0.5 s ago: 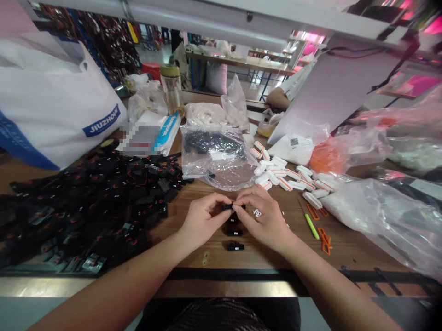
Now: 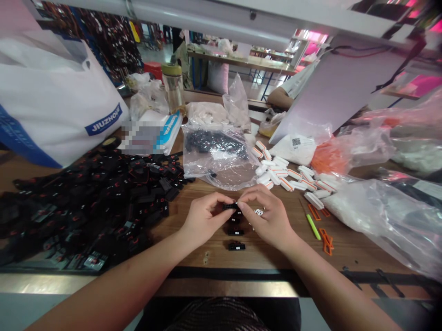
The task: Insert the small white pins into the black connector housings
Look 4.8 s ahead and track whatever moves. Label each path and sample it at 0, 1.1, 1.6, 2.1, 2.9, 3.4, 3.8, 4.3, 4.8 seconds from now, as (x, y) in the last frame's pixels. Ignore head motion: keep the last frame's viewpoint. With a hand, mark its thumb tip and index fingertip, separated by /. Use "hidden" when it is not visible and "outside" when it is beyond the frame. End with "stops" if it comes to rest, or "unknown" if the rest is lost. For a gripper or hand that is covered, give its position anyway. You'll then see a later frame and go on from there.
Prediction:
black connector housing: (231, 207) (229, 207) (228, 207) (229, 205) (234, 213) (231, 213) (230, 212) (234, 217) (245, 262)
left hand: (232, 210)/(233, 205) (230, 210)/(233, 205) (231, 210)/(232, 204) (232, 209)/(230, 202) (236, 217)/(236, 212) (235, 217)/(237, 212) (234, 216)/(237, 210) (239, 223)/(235, 216) (222, 205)/(225, 203)
right hand: (242, 204)/(241, 207) (238, 210)/(232, 209) (239, 214)/(229, 211) unknown

